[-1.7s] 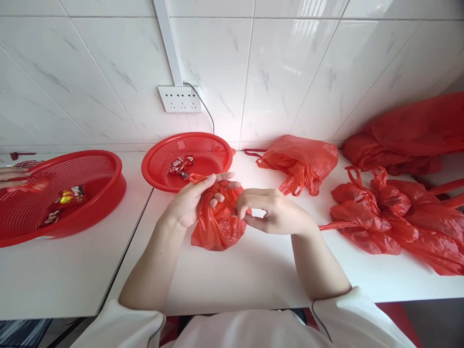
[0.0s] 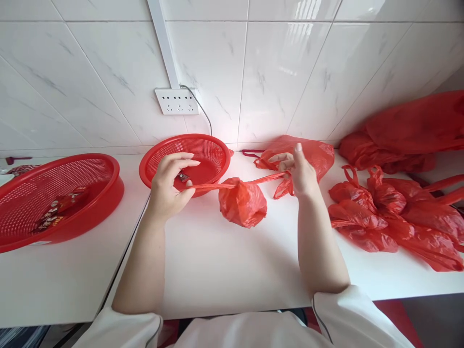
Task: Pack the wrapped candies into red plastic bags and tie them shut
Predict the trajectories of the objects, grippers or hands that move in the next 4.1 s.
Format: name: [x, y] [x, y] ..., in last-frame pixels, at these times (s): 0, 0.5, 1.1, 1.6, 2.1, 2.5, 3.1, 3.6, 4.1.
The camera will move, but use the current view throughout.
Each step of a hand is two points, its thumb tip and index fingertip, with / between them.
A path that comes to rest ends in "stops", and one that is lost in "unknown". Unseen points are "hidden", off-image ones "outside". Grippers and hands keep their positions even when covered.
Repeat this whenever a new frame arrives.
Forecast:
red plastic bag: [243, 202] [258, 205] [248, 209] [389, 179] [387, 190] stops
red plastic bag: hidden hidden hidden hidden hidden hidden [227, 203] [211, 187] [228, 220]
stack of red plastic bags: [301, 157] [301, 157] [301, 157] [301, 157] [301, 157] [308, 155] [270, 195] [291, 166] [312, 158]
left hand: [187, 183]/[198, 166] [200, 193]/[213, 180] [213, 203]/[220, 191] [216, 197]/[219, 189] [220, 200]/[222, 195] [220, 201]/[222, 196] [235, 203]/[236, 200] [203, 171]/[205, 179] [231, 200]/[220, 206]
right hand: [301, 147]/[286, 173] [296, 154]/[297, 171] [248, 206]/[245, 202] [398, 180]/[397, 183] [348, 165]/[344, 166] [287, 181]/[291, 189] [239, 214]/[230, 175] [285, 168]/[281, 151] [238, 191]/[218, 190]

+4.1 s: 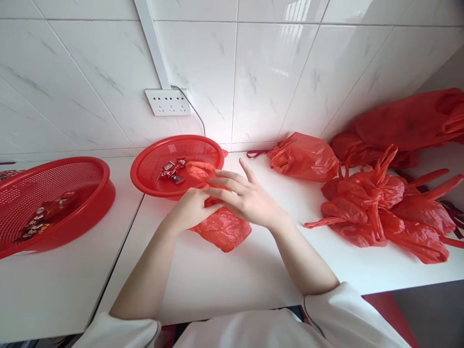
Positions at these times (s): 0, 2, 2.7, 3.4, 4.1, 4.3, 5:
red plastic bag: [221, 222] [229, 206] [226, 210] [231, 207] [228, 204] [229, 207] [222, 214]
left hand: [224, 202]/[213, 208] [211, 213]/[207, 210] [202, 219]/[210, 209] [207, 222]/[221, 212] [213, 218]/[223, 192] unknown
right hand: [231, 193]/[211, 193] [245, 207]/[242, 204] [248, 209]/[247, 203] [245, 211]/[243, 203] [242, 212]/[234, 184] [246, 215]/[238, 191] [241, 203]/[236, 192]

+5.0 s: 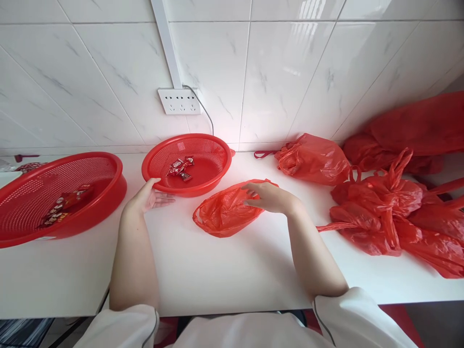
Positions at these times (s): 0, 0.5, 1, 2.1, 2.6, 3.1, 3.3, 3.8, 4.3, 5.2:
red plastic colander: [186, 164] [203, 151] [214, 142] [223, 141] [206, 134] [205, 135] [207, 136] [208, 137] [208, 138] [220, 138]
red candy packet with white ends: hidden hidden hidden [223, 181] [228, 182] [225, 178] [223, 179] [224, 180] [231, 185] [235, 214]
left hand: [165, 178]/[171, 190] [176, 180]/[181, 175] [190, 179]/[191, 175] [200, 180]/[200, 178] [186, 175]/[185, 170] [185, 175]/[184, 167] [185, 176]/[185, 168] [186, 176]/[186, 171] [185, 175]/[184, 168] [193, 179]/[194, 176]
right hand: [246, 202]/[242, 190] [249, 199]/[243, 189] [237, 185]/[233, 182] [221, 186]/[220, 184] [227, 181]/[226, 182] [232, 174]/[232, 184] [232, 173]/[230, 186] [233, 172]/[229, 183] [235, 184]/[233, 178] [235, 185]/[232, 179]

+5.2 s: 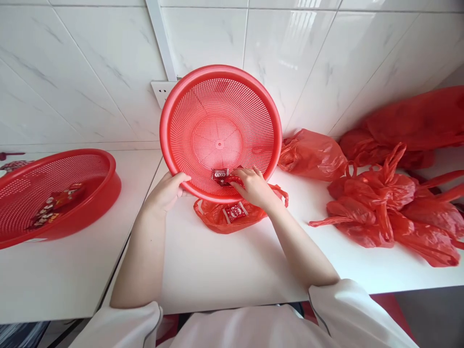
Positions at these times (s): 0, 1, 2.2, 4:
red plastic colander: [220, 134] [201, 126] [210, 125] [196, 113]
dark red wrapped candy: hidden [238, 179] [252, 204] [252, 204]
dark red wrapped candy: [223, 181] [223, 181] [223, 181] [242, 194]
left hand: [193, 177]/[194, 174] [178, 173]/[179, 167] [184, 175]/[185, 168] [174, 171]/[176, 163]
right hand: [235, 182]/[232, 176] [238, 181]/[233, 179] [248, 172]/[243, 173] [243, 196]/[239, 198]

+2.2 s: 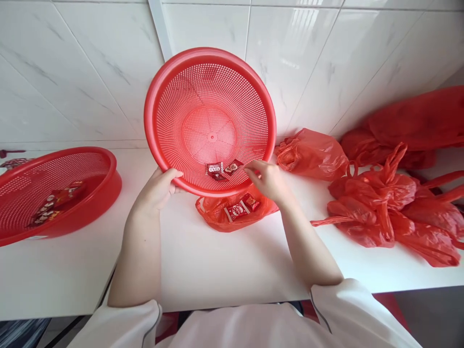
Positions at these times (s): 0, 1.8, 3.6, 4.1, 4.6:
red plastic colander: [210, 123] [196, 111] [195, 118] [204, 122] [237, 128]
dark red wrapped candy: [220, 176] [242, 193] [234, 196] [234, 196] hidden
red wrapped candy: [233, 167] [233, 167] [251, 195] hidden hidden
red candy with white lettering: [215, 168] [215, 168] [215, 168] [215, 168] [234, 188]
left hand: [184, 173]/[185, 166] [174, 168]/[176, 161] [174, 170]/[173, 162] [177, 171]/[176, 167] [193, 183]/[190, 178]
right hand: [248, 170]/[243, 172] [243, 194]/[239, 197] [251, 198]/[245, 198] [256, 190]/[247, 195] [228, 199]/[224, 184]

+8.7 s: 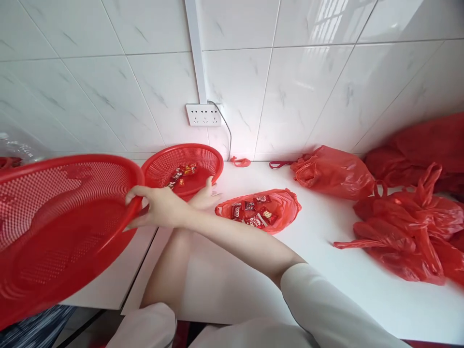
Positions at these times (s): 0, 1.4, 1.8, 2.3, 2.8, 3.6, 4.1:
red plastic bag: [259, 211] [247, 218] [258, 210] [261, 203] [255, 212] [253, 207] [249, 218]
red plastic colander: [58, 232] [109, 203] stops
red plastic colander: [182, 170] [197, 168] stops
left hand: [228, 194]/[218, 175] [217, 201]/[205, 206] [222, 198]/[209, 205] [252, 202]/[246, 164] [251, 188]/[244, 208] [247, 204]/[240, 213] [248, 199]/[248, 207]
right hand: [125, 229]/[130, 208] [228, 202]/[223, 192] [301, 185]/[304, 196] [279, 189]/[268, 172] [265, 190]/[255, 183] [266, 182]/[256, 178] [256, 187]/[251, 186]

